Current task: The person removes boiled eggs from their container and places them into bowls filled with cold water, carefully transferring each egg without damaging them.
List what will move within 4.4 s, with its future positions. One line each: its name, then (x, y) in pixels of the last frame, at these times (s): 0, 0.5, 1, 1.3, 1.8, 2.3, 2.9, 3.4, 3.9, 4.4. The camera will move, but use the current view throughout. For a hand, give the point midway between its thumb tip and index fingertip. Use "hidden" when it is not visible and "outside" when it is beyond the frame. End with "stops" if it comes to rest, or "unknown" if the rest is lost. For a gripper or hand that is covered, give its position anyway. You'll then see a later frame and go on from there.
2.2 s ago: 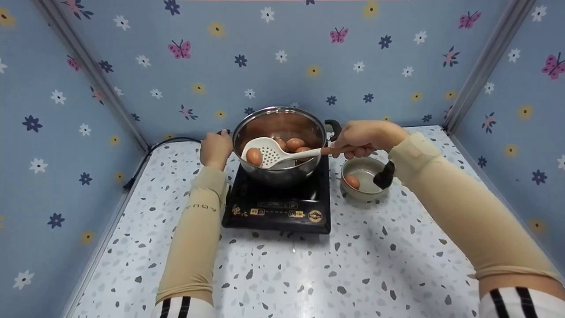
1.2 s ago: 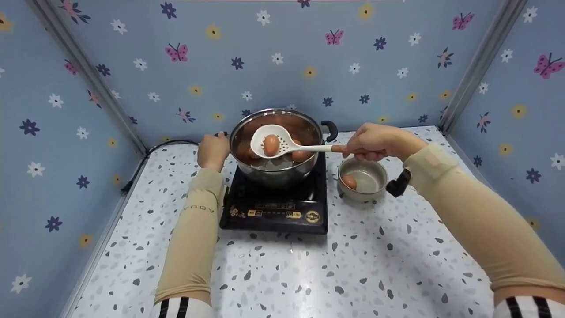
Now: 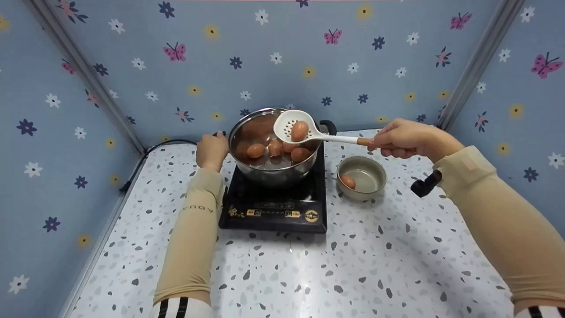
white slotted spoon with wooden handle: (318, 135) (332, 129) (345, 127) (354, 126) (366, 126) (377, 131) (381, 146) (383, 159) (388, 168) (392, 172)
brown egg: (299, 132) (311, 124) (327, 120) (335, 120) (348, 119) (359, 124) (361, 139) (363, 153) (364, 162) (363, 167)
right hand: (362, 144) (374, 140) (387, 138) (395, 138) (408, 140) (418, 146) (422, 160) (425, 172) (431, 180) (438, 183)

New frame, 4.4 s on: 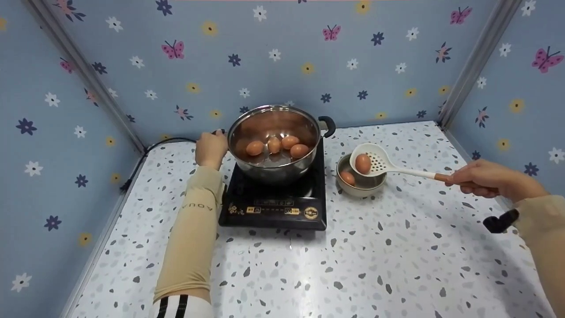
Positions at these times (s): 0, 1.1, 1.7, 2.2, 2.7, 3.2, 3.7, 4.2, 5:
white slotted spoon with wooden handle: (391, 169) (395, 171) (394, 165) (392, 160) (391, 158) (389, 143) (388, 125) (383, 112) (345, 111)
brown egg: (363, 163) (363, 174) (360, 180) (365, 184) stops
right hand: (438, 179) (446, 176) (444, 164) (443, 154) (442, 153) (445, 144) (442, 136) (434, 128) (393, 125)

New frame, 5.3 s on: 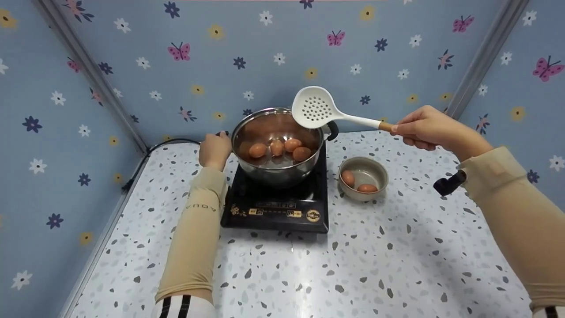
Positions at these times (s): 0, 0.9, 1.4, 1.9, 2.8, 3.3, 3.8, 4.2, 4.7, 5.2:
white slotted spoon with wooden handle: (338, 115) (321, 115) (311, 121) (303, 123) (289, 127) (284, 127) (285, 129) (284, 138) (281, 151) (286, 158)
brown egg: (258, 151) (258, 151) (258, 151) (258, 151) (258, 151) (258, 151) (256, 153) (254, 158) (253, 164) (253, 164)
right hand: (384, 129) (360, 130) (349, 131) (338, 134) (316, 136) (313, 138) (314, 140) (312, 144) (315, 149) (317, 150)

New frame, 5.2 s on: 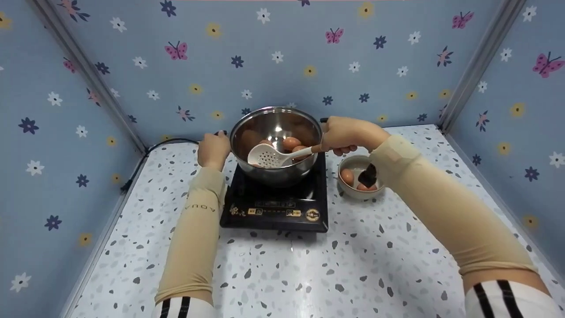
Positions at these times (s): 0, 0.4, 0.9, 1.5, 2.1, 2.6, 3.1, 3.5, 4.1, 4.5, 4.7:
white slotted spoon with wooden handle: (285, 157) (284, 158) (282, 155) (286, 149) (298, 143) (307, 138) (322, 134) (332, 133) (346, 129) (356, 127) (362, 127)
brown egg: (252, 163) (252, 163) (250, 156) (254, 146) (268, 139) (274, 133) (289, 128) (299, 125) (315, 120) (326, 117) (331, 117)
brown egg: (266, 144) (265, 147) (265, 151) (264, 156) stops
right hand: (316, 149) (322, 149) (324, 148) (328, 151) (340, 150) (349, 146) (363, 144) (373, 142) (389, 141) (400, 141) (405, 140)

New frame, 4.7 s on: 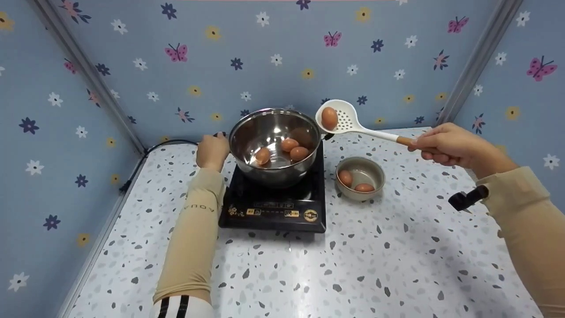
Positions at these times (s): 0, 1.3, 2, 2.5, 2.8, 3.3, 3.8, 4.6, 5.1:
white slotted spoon with wooden handle: (359, 128) (378, 149) (386, 167) (391, 171) (393, 171) (391, 167) (389, 164) (394, 142) (387, 127)
brown egg: (329, 118) (349, 141) (356, 160) (361, 169) (362, 171) (360, 176) (363, 176) (358, 171) (358, 171)
right hand: (402, 142) (424, 163) (433, 179) (442, 181) (441, 181) (440, 175) (436, 172) (437, 159) (428, 152)

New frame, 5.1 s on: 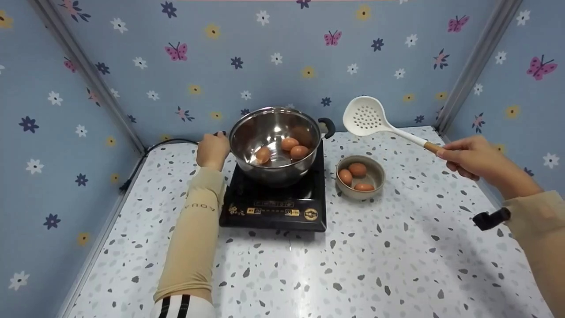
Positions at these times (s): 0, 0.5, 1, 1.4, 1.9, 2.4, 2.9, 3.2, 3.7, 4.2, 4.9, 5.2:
white slotted spoon with wooden handle: (388, 126) (366, 123) (346, 126) (334, 128) (323, 128) (315, 129) (307, 130) (303, 133) (299, 134) (296, 137) (284, 156) (283, 158)
brown egg: (263, 155) (263, 155) (263, 155) (263, 155) (263, 155) (263, 155) (263, 155) (263, 155) (263, 155) (263, 155) (255, 165) (252, 163)
right hand: (428, 151) (410, 148) (391, 146) (378, 146) (367, 146) (354, 143) (343, 142) (337, 143) (329, 142) (326, 143) (320, 147) (319, 148)

